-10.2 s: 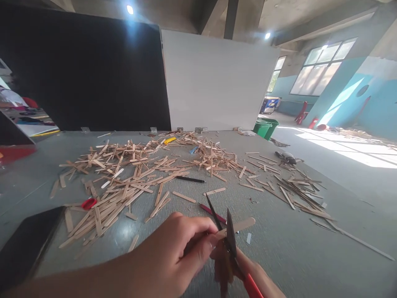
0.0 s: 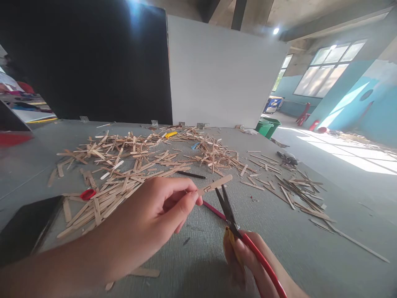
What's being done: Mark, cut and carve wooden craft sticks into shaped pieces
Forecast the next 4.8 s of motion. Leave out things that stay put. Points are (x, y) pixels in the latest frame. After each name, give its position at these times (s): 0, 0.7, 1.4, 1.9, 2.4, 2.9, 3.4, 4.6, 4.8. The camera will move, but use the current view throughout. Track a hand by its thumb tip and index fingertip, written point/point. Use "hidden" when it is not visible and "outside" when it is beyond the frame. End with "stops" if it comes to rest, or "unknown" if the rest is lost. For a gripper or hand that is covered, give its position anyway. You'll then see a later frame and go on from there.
red and yellow handled scissors: (236, 232) (241, 201) (246, 202) stops
dark red craft knife: (216, 212) (216, 212) (197, 206) (182, 207) (183, 207) (181, 208) (183, 209) (183, 211) (186, 207)
wooden craft stick: (215, 185) (198, 205) (177, 210) (176, 209) (177, 211) (179, 213) (179, 212) (184, 211) (184, 211)
left hand: (202, 191)/(198, 216) (192, 196)/(184, 206) (176, 202)/(167, 211) (177, 197)/(161, 199) (178, 199)/(162, 199) (180, 200)/(163, 208) (179, 199)/(164, 208) (179, 202)/(169, 214) (181, 204)/(170, 216)
right hand: (238, 240)/(231, 259) (243, 206)/(246, 207) (218, 214)/(210, 222) (197, 223)/(187, 210) (200, 231)/(187, 213) (201, 233)/(187, 212) (201, 234)/(189, 217) stops

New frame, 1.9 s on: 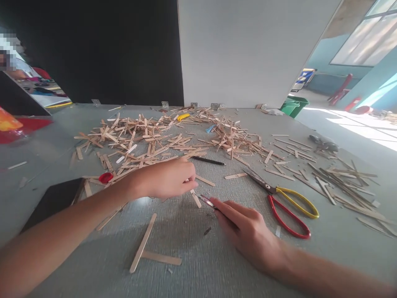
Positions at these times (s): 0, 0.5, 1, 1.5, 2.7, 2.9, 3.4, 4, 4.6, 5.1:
dark red craft knife: (218, 212) (219, 211) hidden (230, 223) (228, 225) (231, 218) (231, 216) (226, 219) (222, 222) (210, 220)
wooden craft stick: (195, 198) (197, 201) (199, 202) (199, 202) (203, 200) (205, 201) (201, 198) (200, 199) (198, 200) (194, 199)
left hand: (195, 184)/(179, 187) (196, 187)/(180, 188) (199, 188)/(181, 197) (197, 187)/(182, 197) (198, 190)/(187, 202) (201, 192)/(189, 205) (198, 189)/(186, 202) (196, 189)/(185, 201) (195, 193)/(186, 208) (187, 190)/(179, 202)
right hand: (220, 214)/(207, 200) (222, 222)/(208, 203) (226, 227)/(209, 203) (226, 228)/(211, 209) (228, 229)/(210, 205) (229, 231)/(211, 207) (225, 222)/(211, 204) (224, 226)/(210, 206) (220, 232)/(204, 209) (216, 228)/(200, 207)

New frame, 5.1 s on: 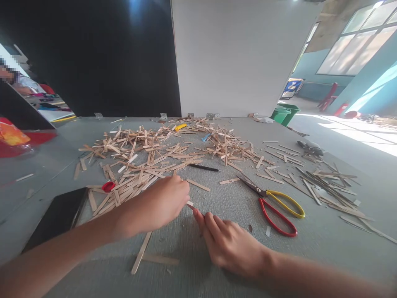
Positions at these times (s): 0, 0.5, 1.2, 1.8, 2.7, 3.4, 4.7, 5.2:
dark red craft knife: (198, 213) (199, 211) (210, 195) (212, 192) (206, 213) (215, 209) (219, 196) (219, 193)
wooden craft stick: (190, 203) (192, 200) (200, 188) (203, 183) (200, 201) (201, 197) (201, 192) (201, 189)
left hand: (184, 195)/(177, 207) (187, 196)/(179, 207) (195, 171)/(179, 190) (204, 167)/(193, 183) (192, 204)/(186, 214) (197, 201)/(185, 212) (200, 199)/(190, 211) (201, 197)/(190, 209)
right hand: (210, 229)/(196, 211) (210, 230)/(196, 210) (221, 208)/(207, 192) (227, 206)/(210, 189) (221, 233)/(205, 210) (226, 221)/(203, 203) (227, 199)/(205, 196) (226, 197)/(205, 191)

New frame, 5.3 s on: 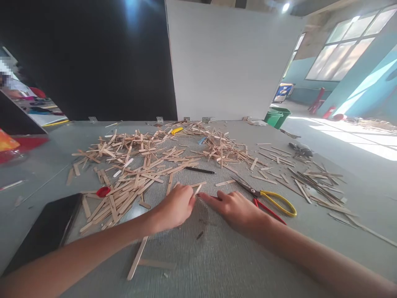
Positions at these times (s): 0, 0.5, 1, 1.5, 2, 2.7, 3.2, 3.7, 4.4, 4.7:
dark red craft knife: (215, 198) (216, 193) (231, 196) (255, 196) (251, 199) (233, 195) (250, 201) (228, 195) (232, 206) (248, 188)
wooden craft stick: (198, 192) (197, 192) (209, 171) (217, 174) (220, 184) (214, 176) (216, 174) (211, 171) (199, 193) (196, 185)
right hand: (223, 204)/(202, 194) (219, 196)/(202, 194) (227, 201)/(217, 209) (244, 199)/(236, 217) (235, 201)/(256, 224) (227, 194)/(235, 217) (232, 180)/(232, 213) (227, 194)/(213, 208) (238, 201)/(253, 220) (247, 185)/(256, 202)

